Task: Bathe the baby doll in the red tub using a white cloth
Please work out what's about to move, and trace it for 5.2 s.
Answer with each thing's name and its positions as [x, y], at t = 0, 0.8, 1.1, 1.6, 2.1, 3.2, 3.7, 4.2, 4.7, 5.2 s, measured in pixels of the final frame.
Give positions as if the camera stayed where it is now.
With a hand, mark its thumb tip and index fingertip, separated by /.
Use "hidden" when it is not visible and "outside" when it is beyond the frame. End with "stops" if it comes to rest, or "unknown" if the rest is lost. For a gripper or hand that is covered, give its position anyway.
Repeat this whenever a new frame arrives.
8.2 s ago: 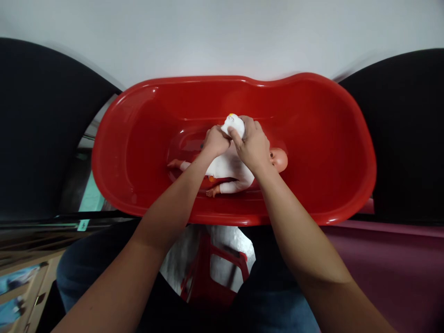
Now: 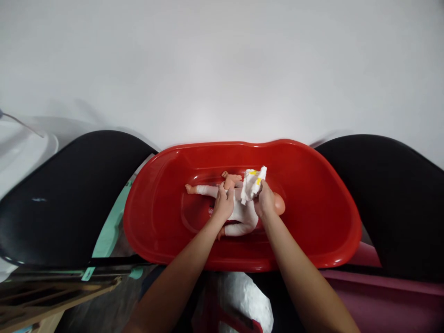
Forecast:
white cloth with yellow print: [253, 183] [241, 184] [238, 184] [245, 183] [233, 191] [249, 198] [247, 196] [242, 194] [235, 186] [232, 189]
right hand: [259, 177]/[252, 181] [237, 183]/[237, 192] [236, 184]/[239, 197] [245, 179]/[243, 190] [235, 188]/[231, 190] [246, 181]/[243, 188] [248, 180]/[243, 188] [245, 180]/[240, 183] [239, 187]/[237, 176] [236, 188]/[233, 183]

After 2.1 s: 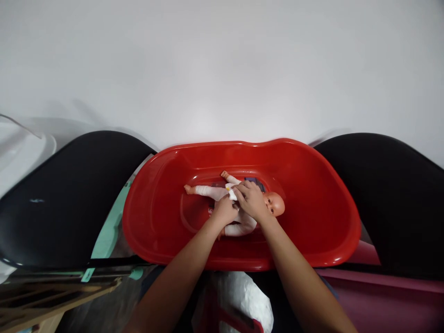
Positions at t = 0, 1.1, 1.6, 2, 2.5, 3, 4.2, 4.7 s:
white cloth with yellow print: [232, 191] [248, 197] [246, 195] [241, 193] [235, 186] [232, 188] [241, 185] [240, 186]
right hand: [235, 188]/[230, 190] [246, 180]/[242, 187] [247, 180]/[242, 188] [245, 179]/[239, 183] [238, 186]/[236, 175] [235, 187]/[232, 182] [238, 182]/[241, 189] [239, 183]/[241, 188]

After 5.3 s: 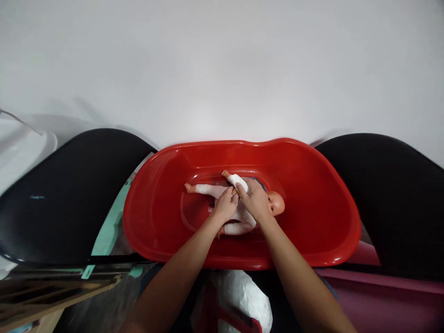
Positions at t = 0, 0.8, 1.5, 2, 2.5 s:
right hand: [238, 183]/[239, 180] [234, 187]/[235, 179] [232, 189]/[232, 182] [238, 184]/[236, 181] [241, 182]/[241, 190]

